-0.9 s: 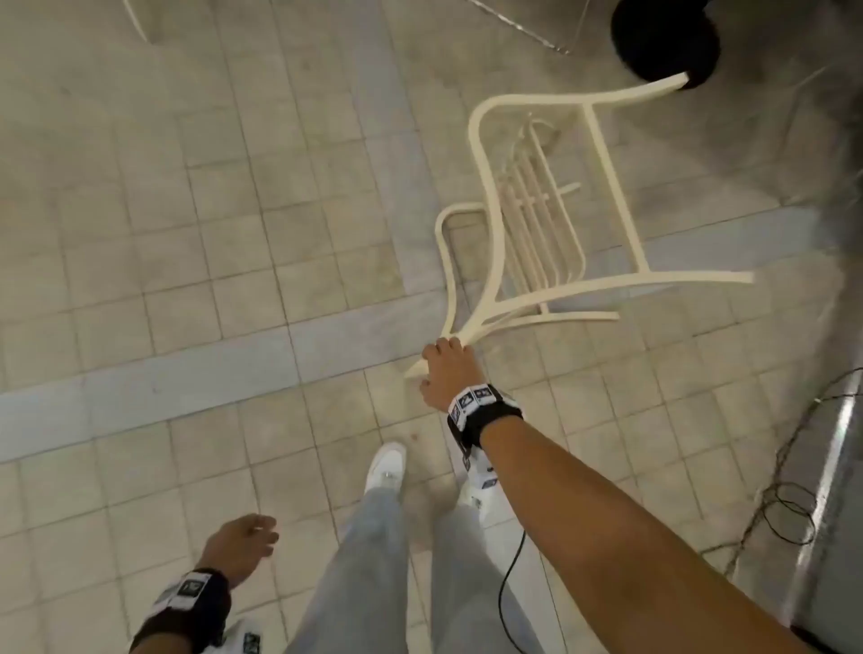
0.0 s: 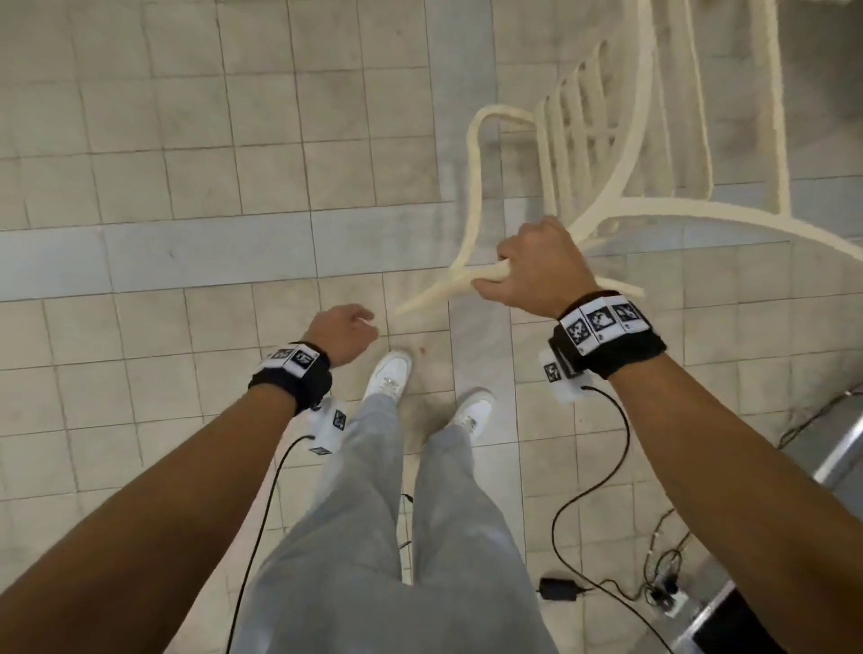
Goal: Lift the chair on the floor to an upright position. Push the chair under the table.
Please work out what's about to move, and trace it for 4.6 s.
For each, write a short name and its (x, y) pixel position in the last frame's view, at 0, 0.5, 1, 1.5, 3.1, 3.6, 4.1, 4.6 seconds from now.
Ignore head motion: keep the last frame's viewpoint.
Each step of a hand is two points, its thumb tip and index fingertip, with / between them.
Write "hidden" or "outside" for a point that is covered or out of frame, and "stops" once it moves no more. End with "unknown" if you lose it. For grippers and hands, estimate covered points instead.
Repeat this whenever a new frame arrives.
cream slatted armchair: (620, 155) (630, 226) (764, 312) (784, 335) outside outside outside outside
left hand: (374, 330)/(374, 321) (388, 309)/(408, 289) (603, 334)/(588, 313) (656, 383)/(640, 361) unknown
right hand: (473, 279)/(510, 278) (608, 379)/(666, 384) (825, 536)/(829, 522) (804, 533)/(816, 532) (809, 296)/(805, 322) outside outside outside

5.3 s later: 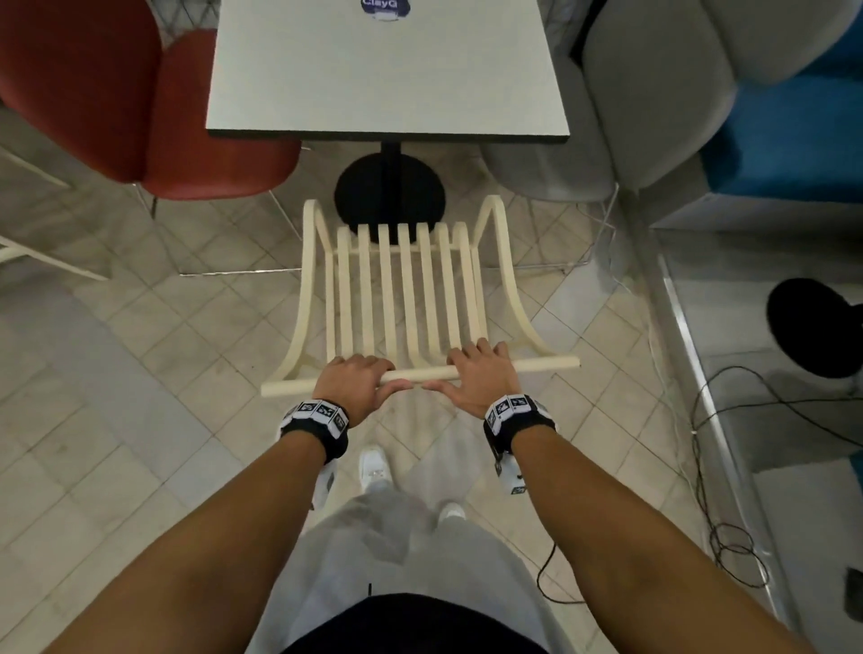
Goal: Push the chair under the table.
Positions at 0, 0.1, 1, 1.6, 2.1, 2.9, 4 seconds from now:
cream slatted armchair: (405, 299) (400, 284) (416, 218) (415, 187) (400, 189) stops
left hand: (408, 382)/(388, 373) (406, 361)/(388, 353) (381, 286)/(364, 286) (375, 243)/(356, 244) (349, 250)/(336, 251) (352, 252)/(340, 252) (338, 258)/(334, 248)
right hand: (425, 379)/(457, 362) (422, 357)/(456, 345) (461, 277)/(478, 289) (478, 242)/(484, 239) (474, 249)/(485, 245) (479, 249)/(488, 247) (488, 248)/(486, 242)

